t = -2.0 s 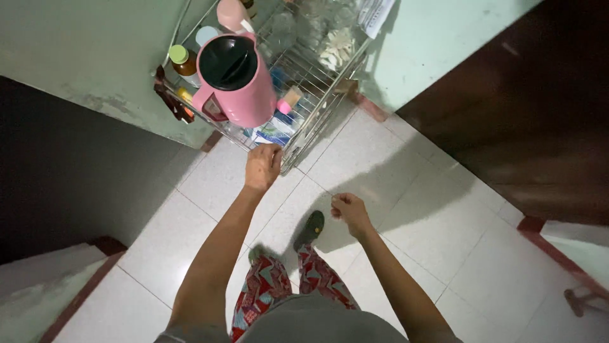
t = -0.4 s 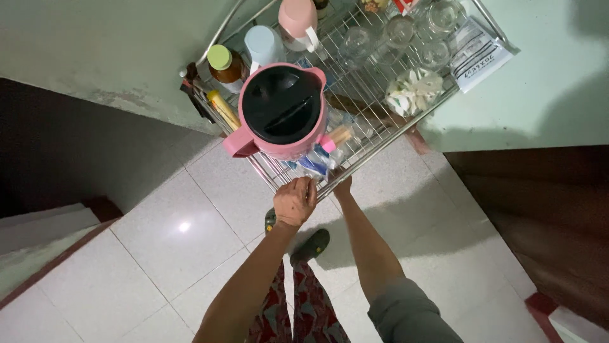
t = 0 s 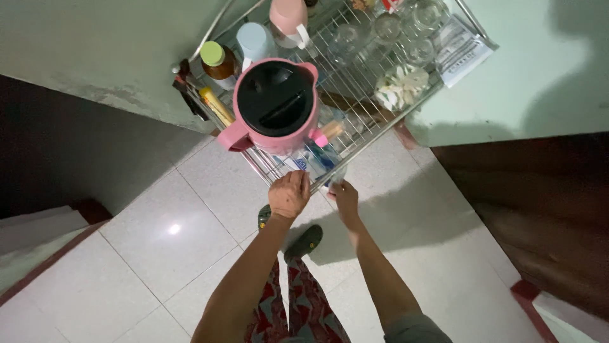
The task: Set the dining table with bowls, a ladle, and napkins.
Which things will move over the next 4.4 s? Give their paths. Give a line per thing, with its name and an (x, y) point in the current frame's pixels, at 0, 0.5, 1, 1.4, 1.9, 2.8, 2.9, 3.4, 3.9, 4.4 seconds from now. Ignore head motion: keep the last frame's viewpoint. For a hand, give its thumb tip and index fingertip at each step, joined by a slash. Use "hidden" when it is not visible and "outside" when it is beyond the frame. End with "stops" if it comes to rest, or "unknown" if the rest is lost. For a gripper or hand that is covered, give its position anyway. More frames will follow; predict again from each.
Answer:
blue and white tissue pack: (322, 164) (371, 212) (474, 270) (522, 337) outside outside outside outside outside outside
left hand: (306, 175)/(301, 177) (306, 177)/(301, 180) (304, 180)/(301, 182) (376, 285)/(373, 248) (416, 331)/(422, 272) outside outside outside outside outside
right hand: (334, 185)/(336, 183) (379, 242)/(378, 246) (444, 304)/(444, 312) outside outside outside outside outside outside outside

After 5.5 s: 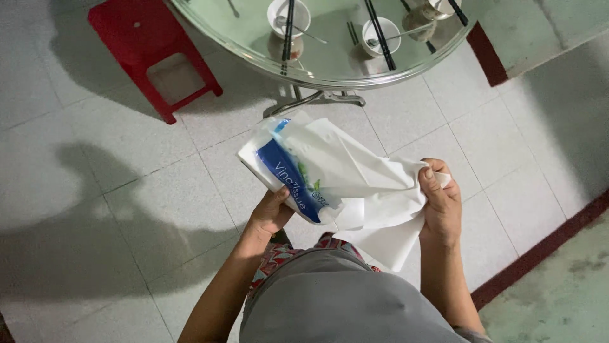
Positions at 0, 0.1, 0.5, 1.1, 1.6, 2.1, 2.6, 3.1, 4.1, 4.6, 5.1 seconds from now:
blue and white tissue pack: (287, 173) (299, 172) (316, 132) (325, 54) outside outside outside stops
white paper napkin: (385, 238) (400, 233) (424, 168) (482, 74) (453, 50) (426, 62) (414, 51) (401, 70) outside outside (360, 38)
white paper napkin: (357, 167) (373, 162) (407, 96) (463, 22) outside (420, 1) outside outside outside outside outside
left hand: (288, 186)/(294, 173) (298, 185)/(304, 172) (319, 146)/(324, 134) (327, 53)/(339, 44) outside outside outside outside outside outside outside
right hand: (428, 166)/(425, 166) (440, 164)/(436, 164) (454, 108)/(452, 108) (508, 2)/(495, 4) outside (464, 17)/(465, 13) outside (423, 18)/(418, 13) outside outside (364, 2)/outside

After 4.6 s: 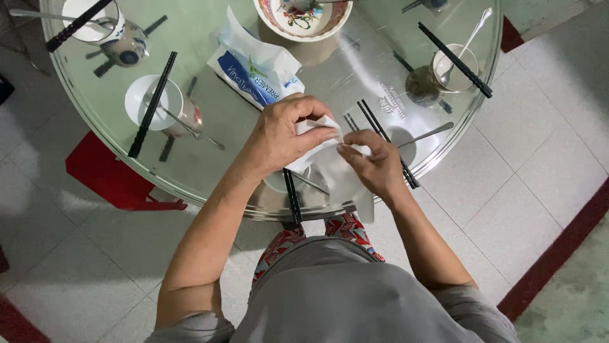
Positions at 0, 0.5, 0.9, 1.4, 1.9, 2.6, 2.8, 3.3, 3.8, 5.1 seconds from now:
white paper napkin: (364, 195) (360, 195) (386, 198) (389, 201) (323, 200) (317, 210) (329, 200) (349, 187) (362, 168) (353, 159)
white paper napkin: (322, 141) (325, 134) (349, 156) (347, 154) (273, 155) (279, 166) stops
small white bowl with chopsticks and spoon: (287, 174) (287, 174) (283, 166) (269, 171) (220, 185) (270, 170) (280, 166) (281, 166) (281, 172) (281, 172)
left hand: (331, 133)/(329, 117) (278, 114)/(271, 101) (271, 175)/(263, 166) (259, 186)/(254, 172) (215, 205)/(210, 192) (259, 185)/(257, 170) (269, 180)/(264, 163) (272, 177)/(262, 163) (315, 179)/(318, 166) (326, 168)/(323, 91)
right hand: (339, 148)/(344, 141) (355, 146)/(354, 139) (379, 140)/(382, 132) (373, 149)/(370, 130) (302, 157)/(299, 143) (299, 174)/(302, 164) (320, 175)/(325, 168) (353, 175)/(360, 166) (402, 158)/(400, 148) (384, 172)/(379, 162)

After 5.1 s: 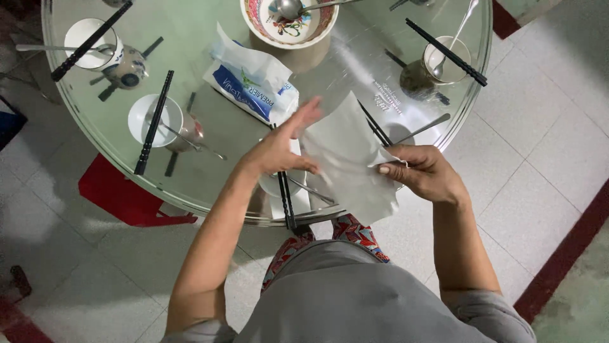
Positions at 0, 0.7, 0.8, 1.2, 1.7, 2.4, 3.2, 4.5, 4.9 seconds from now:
white paper napkin: (350, 160) (323, 132) (319, 131) (312, 149) (345, 139) (383, 167) (416, 175) (508, 145) (436, 113)
small white bowl with chopsticks and spoon: (395, 141) (395, 141) (395, 141) (395, 141) (395, 141) (395, 141) (395, 141) (380, 134) (360, 122)
left hand: (324, 171)/(316, 97) (314, 128)/(309, 119) (307, 125)/(302, 117) (287, 130)/(282, 117) (276, 163)/(278, 156) (362, 154)/(367, 102) (414, 158)/(417, 150) (366, 156)/(350, 145) (341, 148)/(326, 140)
right hand: (382, 170)/(376, 161) (372, 145)/(348, 139) (358, 153)/(345, 144) (364, 141)/(362, 137) (418, 149)/(415, 146) (418, 167)/(416, 164) (435, 179)/(450, 156) (543, 141)/(532, 134) (449, 112)/(446, 104)

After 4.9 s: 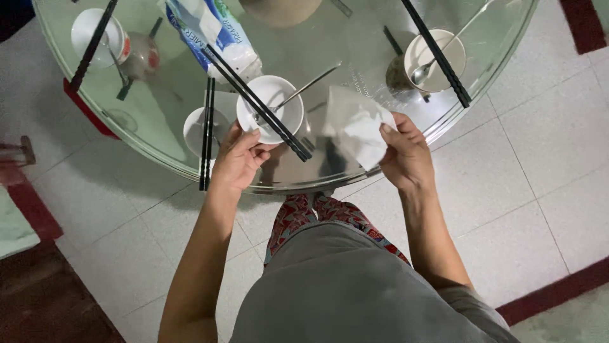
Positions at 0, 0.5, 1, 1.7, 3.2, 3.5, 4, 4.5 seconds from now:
blue and white tissue pack: (214, 38) (214, 38) (214, 38) (214, 38) (210, 31) (198, 29) (229, 128) (286, 174)
white paper napkin: (360, 127) (334, 129) (324, 138) stops
white paper napkin: hidden hidden hidden hidden hidden hidden (263, 124) (284, 174)
small white bowl with chopsticks and spoon: (270, 110) (274, 122) (312, 134) (329, 130) (324, 135) stops
left hand: (259, 130)/(251, 116) (263, 140)/(255, 128) (298, 148)/(294, 132) (315, 142)/(310, 126) (234, 182)/(240, 175) (225, 152)/(237, 141) (205, 144)/(231, 117) (276, 203)/(284, 171)
right hand: (381, 129)/(384, 119) (337, 163)/(343, 152) (335, 171)/(332, 158) (349, 163)/(356, 149) (238, 53)/(241, 50) (245, 57)/(256, 46) (298, 191)/(307, 163) (299, 214)/(312, 194)

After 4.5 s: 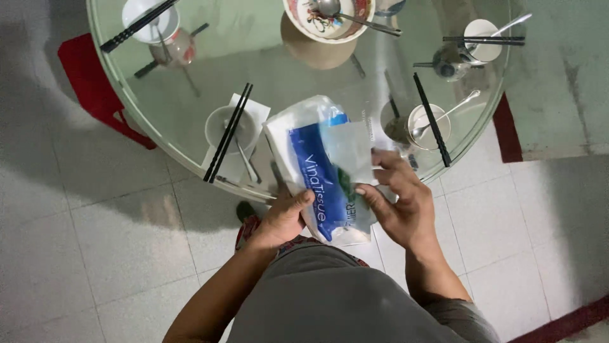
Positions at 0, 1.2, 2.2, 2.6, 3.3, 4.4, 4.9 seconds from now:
blue and white tissue pack: (319, 171) (319, 251) (547, 248) (597, 185) (603, 29) outside outside
white paper napkin: (347, 157) outside outside (601, 237) (597, 101) outside outside
left hand: (315, 189)/(319, 167) (289, 264)/(323, 245) (534, 236)/(527, 235) (581, 181)/(578, 182) (567, 74)/(540, 78) (564, 96)/(548, 91) outside
right hand: (352, 194)/(367, 179) outside outside outside/(600, 206) outside outside outside

